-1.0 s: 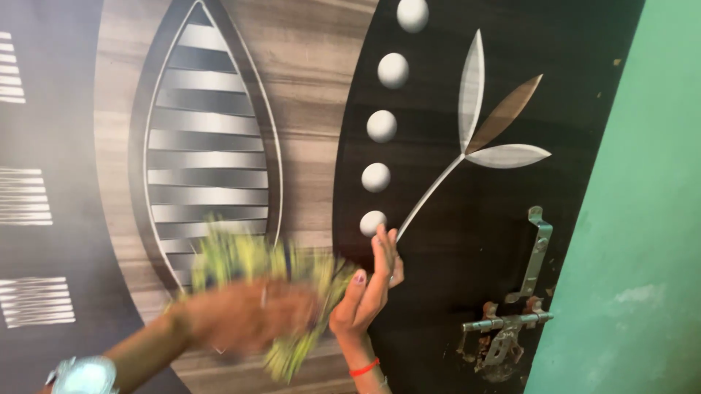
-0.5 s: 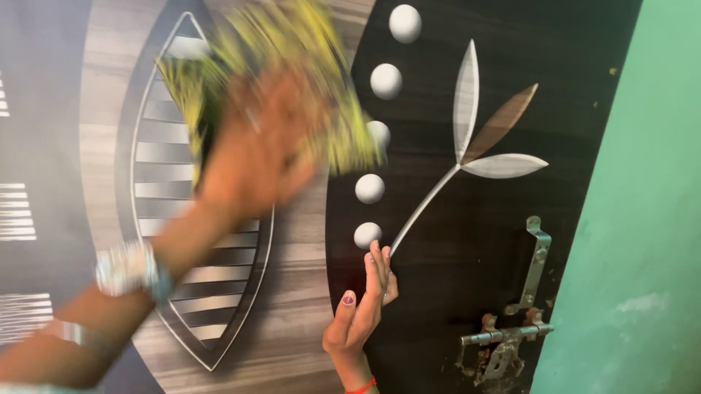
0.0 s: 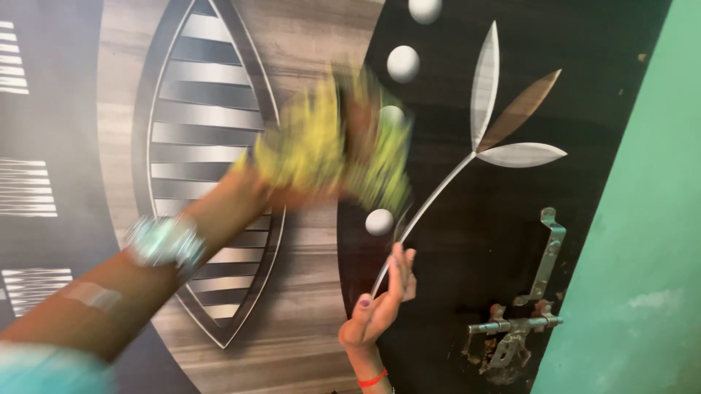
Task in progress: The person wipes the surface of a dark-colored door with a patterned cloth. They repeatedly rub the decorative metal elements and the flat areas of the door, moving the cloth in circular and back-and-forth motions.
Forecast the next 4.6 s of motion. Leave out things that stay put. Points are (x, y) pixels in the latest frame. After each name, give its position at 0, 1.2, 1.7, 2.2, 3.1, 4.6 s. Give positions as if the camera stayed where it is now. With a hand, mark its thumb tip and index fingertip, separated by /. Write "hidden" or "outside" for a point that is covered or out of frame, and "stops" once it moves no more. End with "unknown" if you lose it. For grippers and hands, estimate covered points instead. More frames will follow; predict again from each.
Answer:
yellow and black patterned cloth: (334, 142) (445, 279) (286, 197) (83, 74) (166, 154) (215, 278)
left hand: (344, 190)/(359, 144) (419, 256)/(442, 260) (312, 279)/(330, 211) (157, 173)/(125, 104) (113, 211)/(148, 158) (204, 335)/(178, 271)
right hand: (367, 292)/(394, 256) (340, 344)/(348, 317) (333, 343)/(339, 313) (325, 353)/(325, 321) (139, 204)/(134, 127) (201, 328)/(191, 270)

